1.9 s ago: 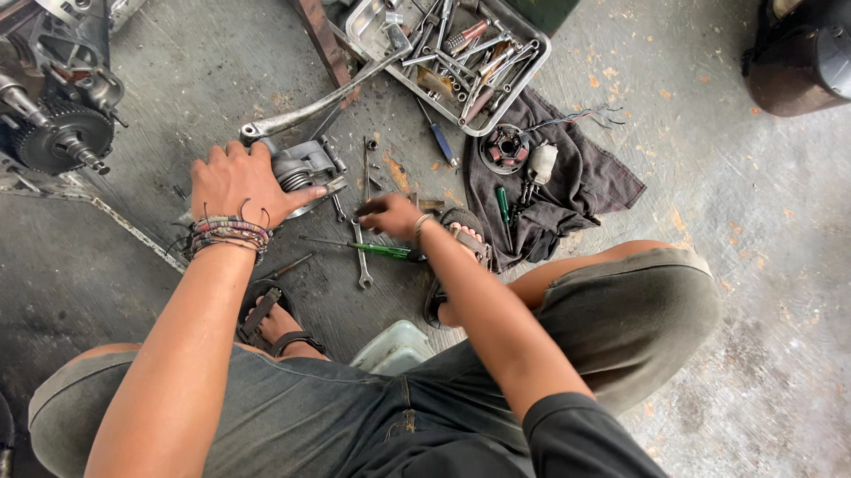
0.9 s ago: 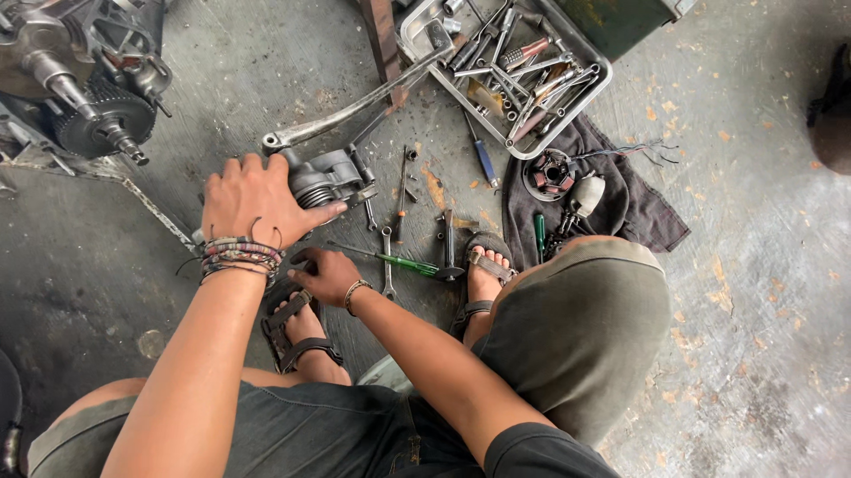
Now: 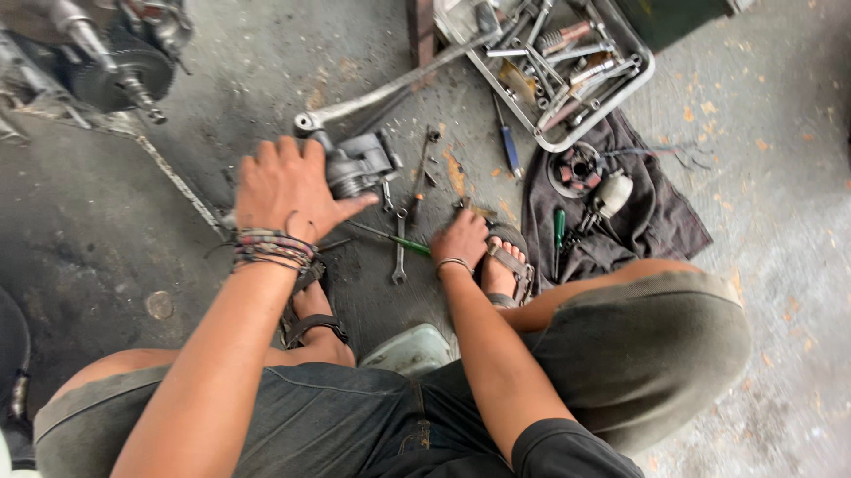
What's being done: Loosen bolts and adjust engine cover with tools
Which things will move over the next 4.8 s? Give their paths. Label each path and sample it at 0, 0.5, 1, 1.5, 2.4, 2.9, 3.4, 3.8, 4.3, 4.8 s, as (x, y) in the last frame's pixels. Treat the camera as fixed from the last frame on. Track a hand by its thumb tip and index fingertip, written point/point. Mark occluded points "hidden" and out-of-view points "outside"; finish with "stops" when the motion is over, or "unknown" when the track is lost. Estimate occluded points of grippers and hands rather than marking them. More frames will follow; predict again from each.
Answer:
grey engine cover with kick-start lever: (338, 170) (332, 175) (319, 171) (325, 169) stops
dark metal T-shaped tool: (461, 226) (465, 210) (290, 122) hidden hidden hidden (301, 119) (320, 116) (334, 133) (340, 144)
left hand: (370, 203)/(311, 166) (374, 207)/(306, 168) (360, 205)/(287, 168) (371, 206)/(298, 167) (370, 199)/(303, 163) stops
right hand: (442, 234)/(461, 223) (460, 211)/(474, 212) (366, 136)/(347, 112) (344, 109)/(353, 108) (327, 104)/(346, 109) (317, 112)/(331, 117) (344, 131)/(343, 114) (362, 126)/(352, 112) (367, 145)/(366, 129) (364, 152)/(358, 132)

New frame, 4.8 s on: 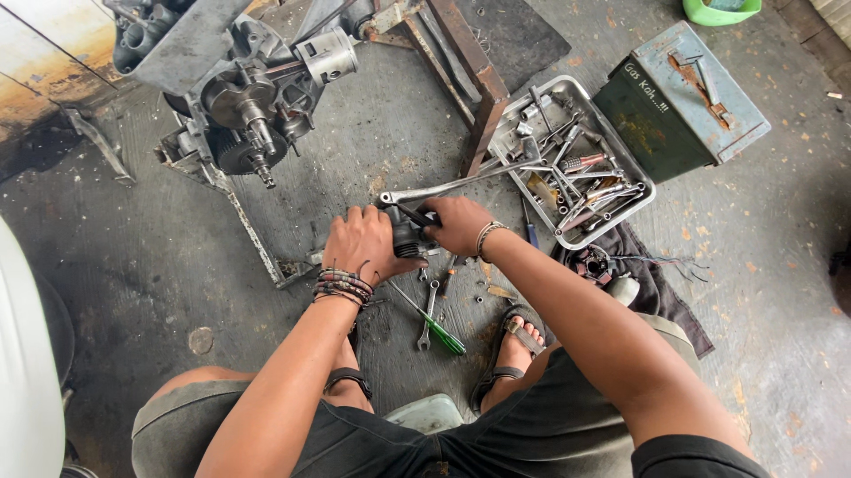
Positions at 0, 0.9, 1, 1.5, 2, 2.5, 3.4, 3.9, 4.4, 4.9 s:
grey engine cover with kick-start lever: (396, 238) (380, 229) (376, 228) (379, 225) (379, 227) (378, 230) (381, 228) stops
long green-handled screwdriver: (432, 323) (432, 323) (432, 323) (432, 323) (432, 323) (429, 314) (428, 295) (434, 292) (431, 285) (435, 295)
dark metal T-shaped tool: (425, 220) (470, 222) (482, 231) (474, 275) (460, 294) (466, 318) stops
left hand: (422, 269)/(381, 230) (408, 255)/(359, 223) (403, 251)/(353, 221) (405, 247)/(353, 222) (410, 244)/(350, 219) (410, 245)/(350, 222) (413, 242)/(352, 219) stops
right hand: (427, 228)/(422, 212) (453, 220)/(454, 214) (470, 232)/(471, 227) (472, 285)/(481, 278) (447, 308)/(461, 301) (452, 340)/(463, 330) (457, 314)/(453, 307) (459, 310)/(459, 302) (464, 288)/(460, 287) (470, 282)/(466, 290)

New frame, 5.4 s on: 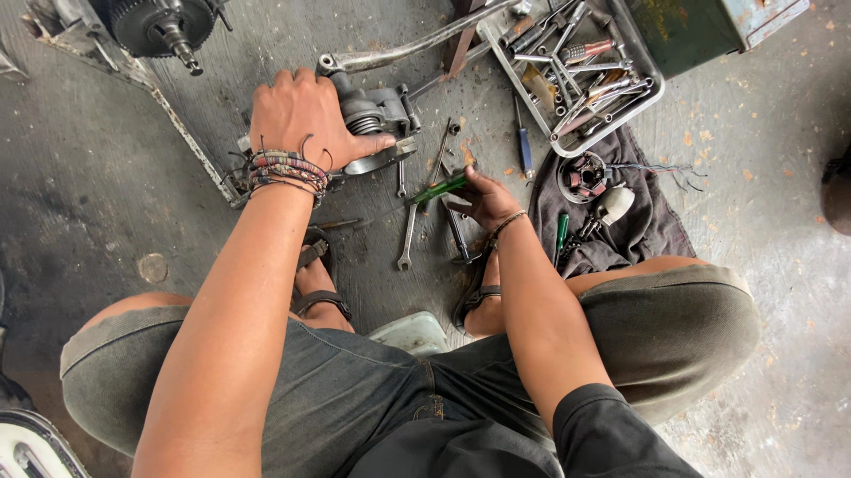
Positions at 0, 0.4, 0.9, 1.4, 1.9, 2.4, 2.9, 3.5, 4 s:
long green-handled screwdriver: (422, 197) (442, 182) (429, 177) (429, 181) (431, 174) (435, 171) (427, 160) (421, 161) (449, 170)
right hand: (466, 170)/(459, 178) (473, 108)/(434, 112) (441, 113)/(405, 113) (437, 113)/(402, 122) (444, 109)/(410, 130) (416, 108)/(413, 99) (407, 122)/(401, 63) (403, 115)/(407, 66) (496, 118)/(489, 121)

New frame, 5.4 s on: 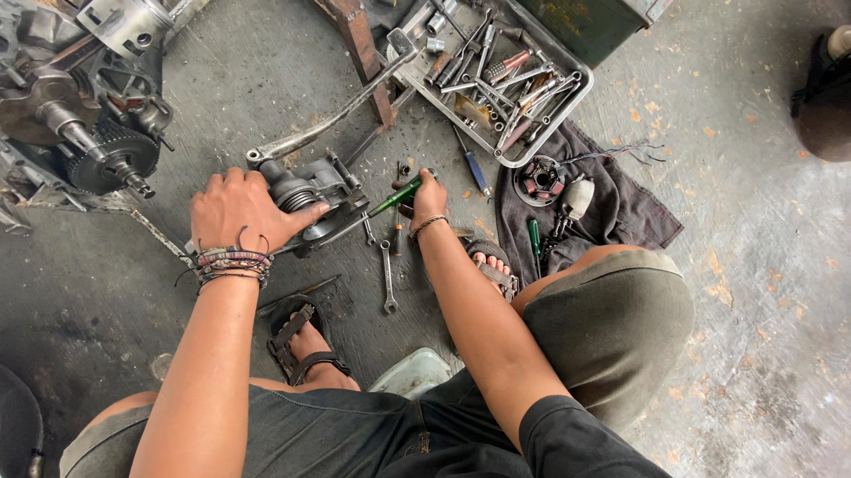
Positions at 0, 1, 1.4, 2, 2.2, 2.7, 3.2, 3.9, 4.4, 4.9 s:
grey engine cover with kick-start lever: (293, 202) (306, 241) (294, 244) (278, 258) (276, 261) (278, 258) stops
long green-handled screwdriver: (378, 210) (423, 260) (411, 233) stops
left hand: (326, 214)/(258, 196) (340, 264)/(283, 241) (319, 272)/(273, 233) (293, 290)/(264, 244) (303, 299)/(271, 239) (317, 306)/(288, 245) (310, 299)/(285, 242) stops
right hand: (423, 168)/(420, 175) (416, 192)/(429, 189) (328, 194)/(332, 171) (336, 227)/(334, 214) (332, 237)/(316, 221) (325, 249)/(303, 230) (325, 251)/(301, 231) (324, 237)/(311, 230) (324, 242)/(306, 243) (327, 239)/(316, 236)

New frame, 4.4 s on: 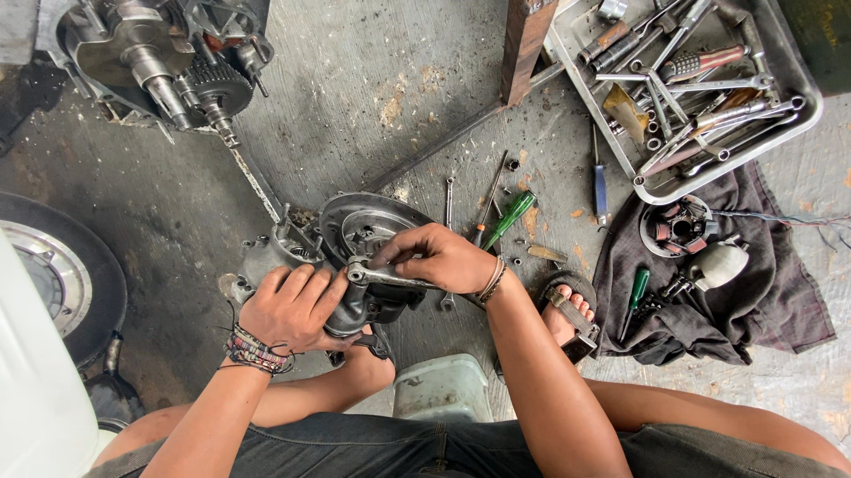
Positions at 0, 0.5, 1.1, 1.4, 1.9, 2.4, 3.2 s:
grey engine cover with kick-start lever: (340, 270) (340, 271) (348, 256) (345, 242) (335, 237) (343, 239) (330, 236)
dark metal T-shaped tool: (503, 285) (503, 285) (503, 285) (503, 285) (507, 269) (521, 265) (398, 216)
left hand: (366, 340)/(350, 269) (370, 337)/(348, 267) (376, 287)/(336, 223) (369, 277)/(321, 211) (365, 270)/(312, 211) (371, 270)/(324, 211) (363, 270)/(315, 208)
right hand: (395, 270)/(375, 266) (399, 265)/(388, 255) (433, 259)/(428, 259) (486, 243)/(492, 241) (493, 278)/(518, 266) (523, 268)/(528, 261) (405, 200)/(414, 202)

